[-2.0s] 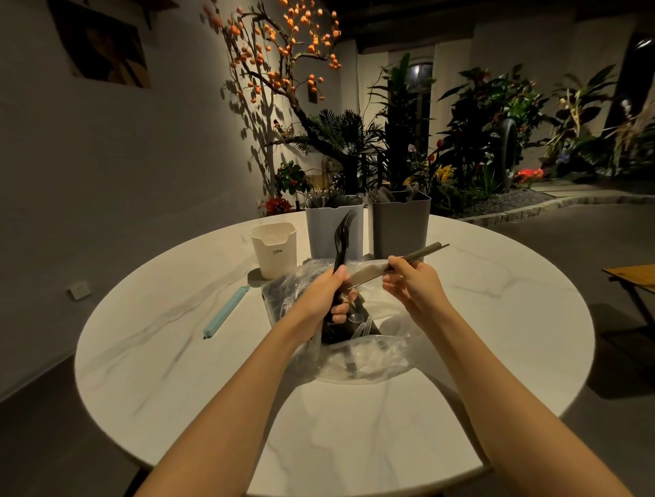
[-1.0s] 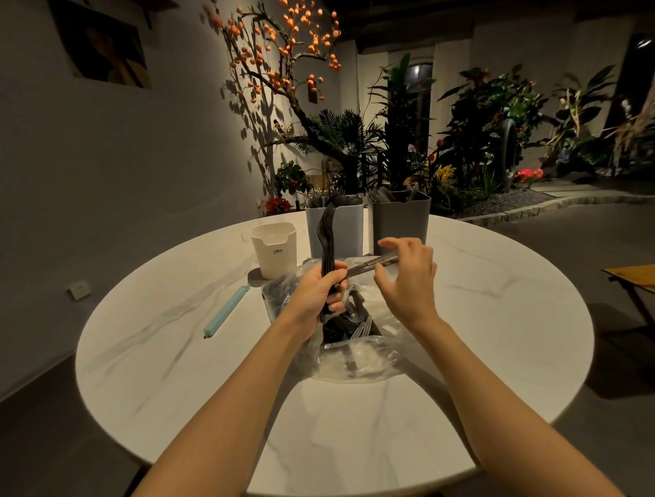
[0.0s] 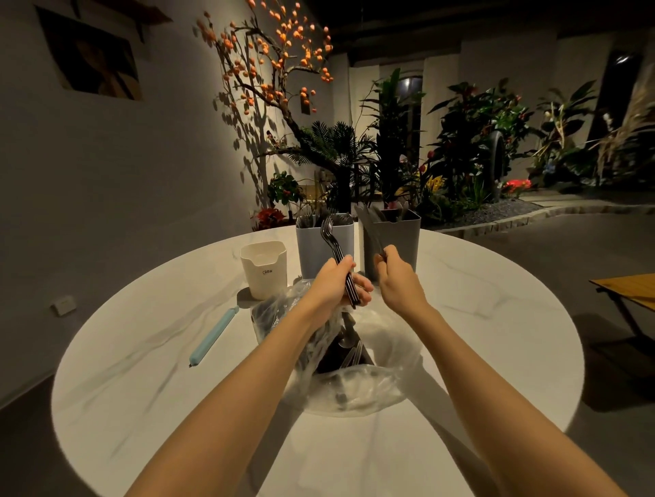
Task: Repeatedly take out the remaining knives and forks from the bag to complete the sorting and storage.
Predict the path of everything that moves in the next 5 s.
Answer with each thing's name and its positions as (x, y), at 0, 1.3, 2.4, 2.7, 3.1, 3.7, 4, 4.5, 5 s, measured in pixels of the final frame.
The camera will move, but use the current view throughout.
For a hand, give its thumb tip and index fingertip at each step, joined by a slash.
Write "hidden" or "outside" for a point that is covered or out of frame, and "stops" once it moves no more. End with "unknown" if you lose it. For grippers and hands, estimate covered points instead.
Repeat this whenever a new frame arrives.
bunch of dark plastic forks: (341, 260) (355, 213) (354, 218) (351, 221) (346, 217) (343, 200) (324, 216) hidden hidden
bunch of dark plastic knives: (380, 250) (404, 192) hidden hidden hidden hidden hidden hidden hidden
left hand: (349, 256)/(355, 268) (360, 209)/(359, 225) (359, 216)/(363, 226) (357, 221)/(359, 230) (337, 214)/(347, 232) (300, 219)/(314, 231) (298, 225)/(311, 235) (298, 228)/(311, 239) (309, 229)/(320, 243)
right hand: (377, 255)/(379, 264) (403, 183)/(394, 201) (367, 199)/(366, 197) (344, 202)/(350, 210) (336, 206)/(337, 216) (337, 184)/(338, 202) (311, 218)/(331, 197) (313, 228)/(315, 214) (318, 217)/(320, 217)

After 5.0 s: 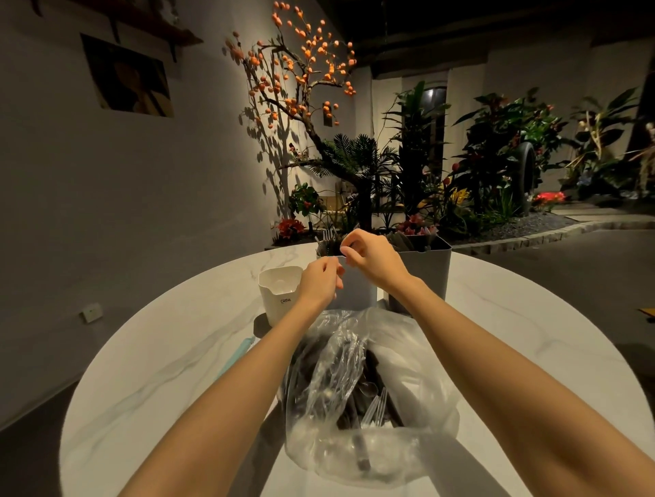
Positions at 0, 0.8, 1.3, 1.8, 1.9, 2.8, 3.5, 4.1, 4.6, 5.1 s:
clear plastic cutlery bag: (366, 395) (366, 395) (359, 382) stops
left hand: (331, 260)/(342, 276) (350, 303)/(358, 329) (341, 340)/(345, 353) (340, 342)/(343, 356) (339, 342)/(343, 356) (354, 352)/(347, 368) (348, 353)/(350, 371) (353, 362)/(349, 335) (363, 366)/(366, 340) (363, 368)/(360, 343)
right hand: (341, 247)/(342, 247) (361, 291)/(366, 326) (366, 380)/(383, 385) (351, 395)/(362, 395) (354, 389)/(365, 400) (368, 367)/(376, 386) (360, 356)/(363, 378) (380, 347)/(385, 372) (386, 357)/(385, 377) (376, 361)/(385, 380)

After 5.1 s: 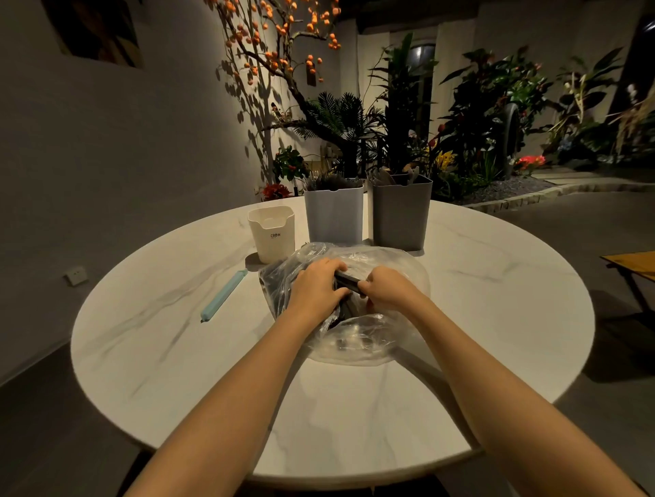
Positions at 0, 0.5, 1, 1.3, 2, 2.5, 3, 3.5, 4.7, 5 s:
bunch of dark plastic forks: (356, 286) (365, 286) (373, 281) (373, 280) (366, 274) (365, 271) (335, 259) (316, 256) (327, 239) (337, 219)
bunch of dark plastic knives: hidden hidden hidden hidden (390, 282) (386, 280) (371, 265) (373, 261) (349, 233) (358, 213)
left hand: (349, 287)/(346, 267) (343, 285)/(340, 268) (332, 280)/(334, 265) (320, 274)/(327, 263) (318, 254)/(321, 261) (322, 244)/(323, 255) (343, 247)/(357, 258) (310, 243)/(325, 246) (335, 217)/(346, 221) (348, 194)/(351, 201)
right hand: (360, 281)/(368, 297) (368, 288)/(378, 300) (389, 284)/(386, 296) (397, 283)/(389, 294) (397, 282)/(394, 294) (390, 285)/(387, 298) (373, 273)/(372, 282) (377, 260)/(366, 274) (364, 245)/(351, 252) (368, 221)/(357, 230)

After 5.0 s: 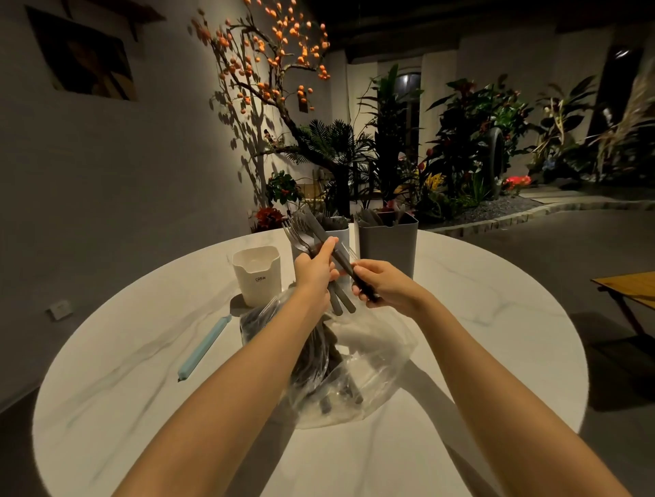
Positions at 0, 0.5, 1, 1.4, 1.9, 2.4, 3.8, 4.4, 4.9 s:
bunch of dark plastic forks: (321, 264) (329, 228) (346, 212) (352, 211) (354, 214) (354, 219) (318, 220) hidden hidden
bunch of dark plastic knives: (343, 258) (349, 221) (365, 205) hidden hidden hidden hidden hidden hidden
small clear plastic fork: hidden (388, 221) (409, 206) (397, 205) (394, 203) (372, 199) (336, 204) (330, 212) (303, 225)
left hand: (332, 240)/(336, 246) (336, 207)/(337, 213) (355, 189)/(356, 195) (374, 201)/(369, 204) (371, 199)/(367, 209) (349, 213)/(359, 226) (321, 213)/(323, 208) (316, 209)/(312, 199) (285, 220)/(290, 220)
right hand: (353, 267)/(342, 276) (389, 233)/(373, 236) (408, 216)/(393, 218) (396, 211)/(382, 215) (394, 208)/(380, 215) (357, 202)/(361, 217) (326, 213)/(329, 217) (336, 222)/(331, 228) (317, 227)/(312, 219)

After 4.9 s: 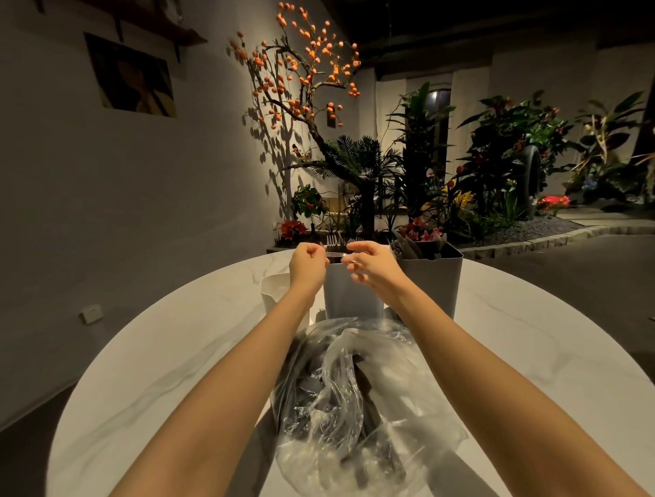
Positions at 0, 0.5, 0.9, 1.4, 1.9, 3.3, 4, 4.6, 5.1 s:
clear plastic cutlery bag: (360, 405) (360, 405) (360, 405) (360, 405) (360, 405) (368, 389) (367, 391) (367, 393) (369, 398)
small clear plastic fork: (337, 255) (312, 265) (289, 278) hidden hidden hidden hidden hidden hidden
left hand: (317, 248)/(323, 249) (274, 269)/(289, 267) (267, 276)/(282, 275) (279, 265)/(289, 269) (320, 285)/(332, 297) (321, 362)/(329, 356) (318, 373)/(339, 364) (332, 384)/(340, 350) (349, 383)/(350, 350)
right hand: (352, 258)/(347, 249) (322, 243)/(325, 249) (302, 276)/(293, 277) (297, 271)/(297, 274) (336, 271)/(336, 294) (358, 378)/(368, 396) (353, 396)/(365, 389) (346, 374)/(351, 373) (358, 386)/(363, 369)

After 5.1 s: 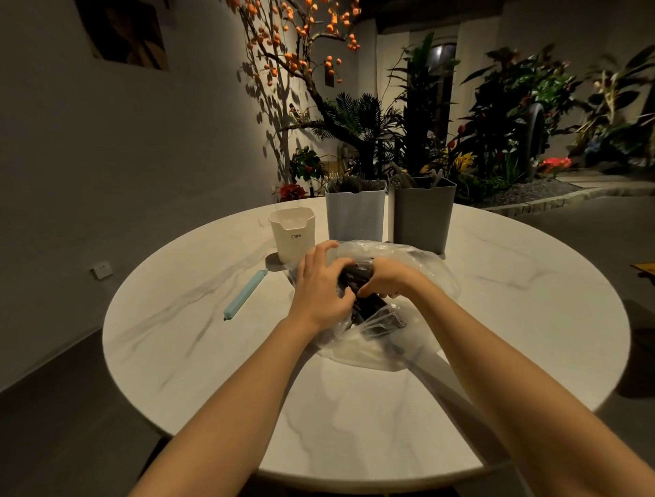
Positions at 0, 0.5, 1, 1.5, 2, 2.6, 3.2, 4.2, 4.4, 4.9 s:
bunch of dark plastic cutlery: (360, 275) (370, 278) (375, 281) (377, 285) (385, 287) (398, 285) (402, 264) (391, 262) (380, 260) (363, 266)
dark plastic knife: hidden hidden hidden hidden hidden hidden (346, 260) (337, 268) (346, 272) (343, 280)
left hand: (351, 288)/(352, 261) (386, 310)/(359, 307) (390, 317)/(371, 295) (392, 307)/(362, 306) (361, 271)/(346, 277) (323, 256)/(328, 253) (314, 250)/(307, 248) (325, 250)/(343, 255) (335, 255)/(353, 251) (344, 254)/(359, 256)
right hand: (359, 292)/(363, 282) (362, 283)/(373, 281) (365, 287)/(370, 285) (360, 287)/(366, 290) (376, 294)/(374, 301) (389, 293)/(390, 301) (392, 275)/(391, 276) (380, 269)/(370, 276) (364, 263)/(357, 272) (348, 269)/(345, 278)

